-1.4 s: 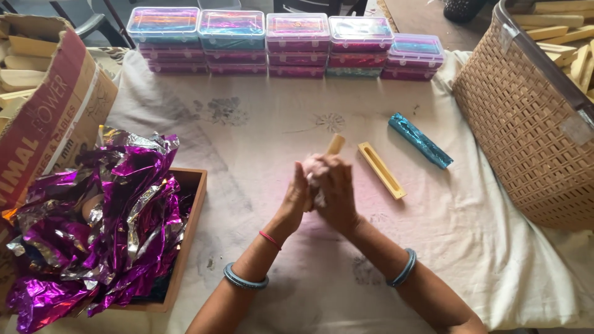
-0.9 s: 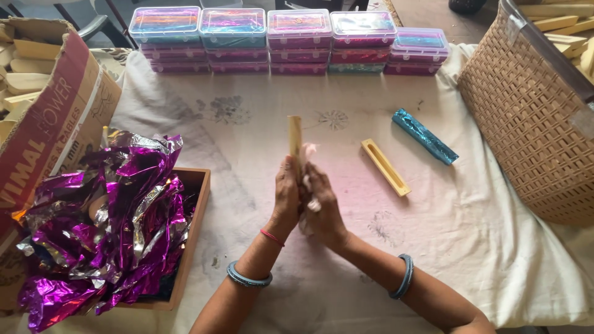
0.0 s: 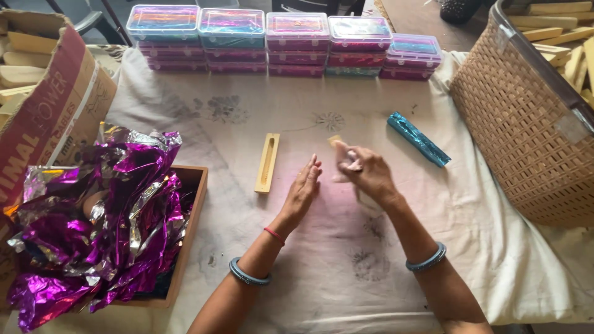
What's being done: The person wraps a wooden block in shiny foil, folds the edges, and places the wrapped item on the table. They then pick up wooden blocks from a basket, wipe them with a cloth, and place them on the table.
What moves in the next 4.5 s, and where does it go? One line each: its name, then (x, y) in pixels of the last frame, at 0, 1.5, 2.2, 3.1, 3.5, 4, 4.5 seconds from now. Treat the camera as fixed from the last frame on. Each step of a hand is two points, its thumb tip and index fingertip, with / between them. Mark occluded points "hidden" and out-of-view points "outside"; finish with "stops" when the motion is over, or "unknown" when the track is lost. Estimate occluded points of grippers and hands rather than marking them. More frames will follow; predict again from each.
grooved wooden block: (345, 158) (306, 157) (304, 192) (308, 162) (336, 166) (330, 163) (325, 169)
pale pink cloth: (351, 167) (312, 221) (302, 160) (333, 193) (367, 174) (310, 169) (333, 143)
left hand: (314, 169)/(314, 154) (308, 157)/(308, 140) (299, 162)/(308, 147) (280, 152)/(278, 144) (313, 168)/(323, 165) (298, 163)/(314, 170) (313, 172)/(323, 168)
right hand: (338, 169)/(349, 151) (298, 201)/(301, 190) (303, 162)/(301, 138) (335, 170)/(336, 169) (377, 141)/(374, 150) (307, 168)/(317, 163) (333, 134)/(341, 137)

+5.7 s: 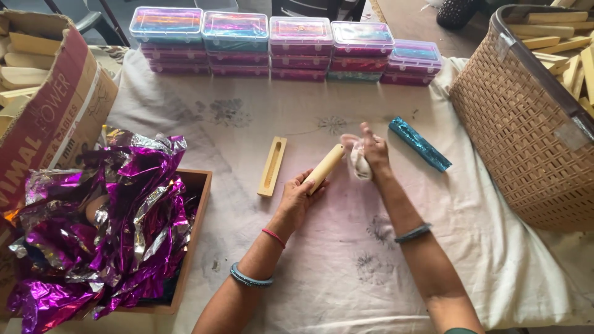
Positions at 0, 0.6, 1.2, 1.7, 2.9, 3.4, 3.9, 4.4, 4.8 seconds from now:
grooved wooden block: (324, 168) (319, 175) (316, 175) (329, 174) (315, 172) (315, 169) (324, 182) (323, 161) (321, 162)
pale pink cloth: (357, 157) (330, 151) (354, 165) (351, 174) (324, 186) (321, 160) (349, 157) (317, 186) (314, 189)
left hand: (313, 178)/(318, 169) (301, 170)/(319, 172) (314, 177)/(319, 170) (328, 190)/(320, 172) (313, 186)/(315, 178) (306, 171)/(313, 161) (314, 180)/(326, 169) (307, 177)/(315, 162) (304, 176)/(313, 166)
right hand: (371, 122)/(355, 134) (325, 148)/(329, 145) (317, 157)/(320, 156) (345, 187)/(345, 164) (325, 198)/(321, 187) (315, 175)/(317, 167) (340, 162)/(345, 154) (315, 198)/(313, 185) (314, 203)/(309, 188)

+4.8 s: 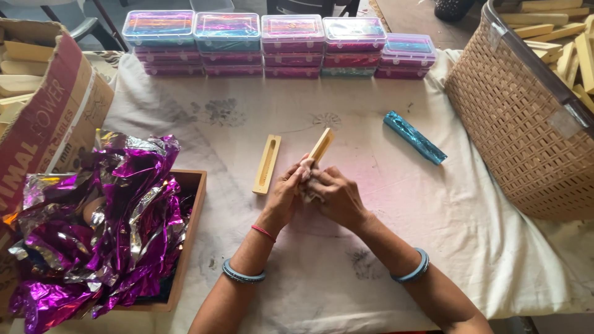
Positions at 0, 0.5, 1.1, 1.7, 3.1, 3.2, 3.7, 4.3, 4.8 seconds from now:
grooved wooden block: (266, 164) (266, 164) (266, 164) (266, 164) (266, 164) (266, 164) (271, 161) (299, 180) (306, 182)
grooved wooden block: (316, 155) (316, 166) (298, 150) (318, 182) (323, 173) (324, 175) (332, 175) (317, 179) (311, 177)
pale pink cloth: (309, 180) (329, 162) (295, 199) (334, 153) (447, 196) stops
left hand: (300, 169)/(309, 159) (309, 172)/(315, 159) (288, 161)/(293, 145) (315, 178)/(325, 165) (315, 181)/(318, 173) (318, 182)/(318, 173) (286, 177)/(264, 162) (306, 190)/(290, 147) (307, 188)/(304, 159)
right hand: (310, 195)/(304, 180) (331, 177)/(327, 156) (291, 213)/(292, 206) (332, 162)/(340, 152) (331, 173)/(321, 170) (331, 176)/(323, 172) (336, 176)/(328, 172) (323, 192)/(323, 173) (321, 192)/(318, 168)

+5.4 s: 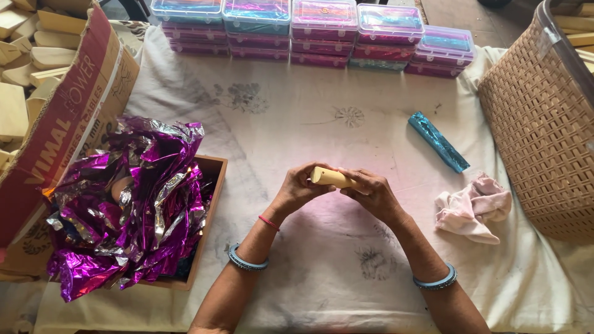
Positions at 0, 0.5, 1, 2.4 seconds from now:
grooved wooden block: (333, 183) (359, 166) (399, 151) (409, 161)
grooved wooden block: (336, 178) (360, 162) (404, 149) (412, 157)
pale pink cloth: (471, 209) (471, 209) (471, 209) (498, 231)
left hand: (333, 189)/(333, 172) (331, 184)/(322, 155) (323, 181)/(322, 166) (333, 233)/(339, 213)
right hand: (343, 192)/(339, 168) (362, 178)/(367, 155) (401, 160)/(411, 147) (460, 214)/(475, 198)

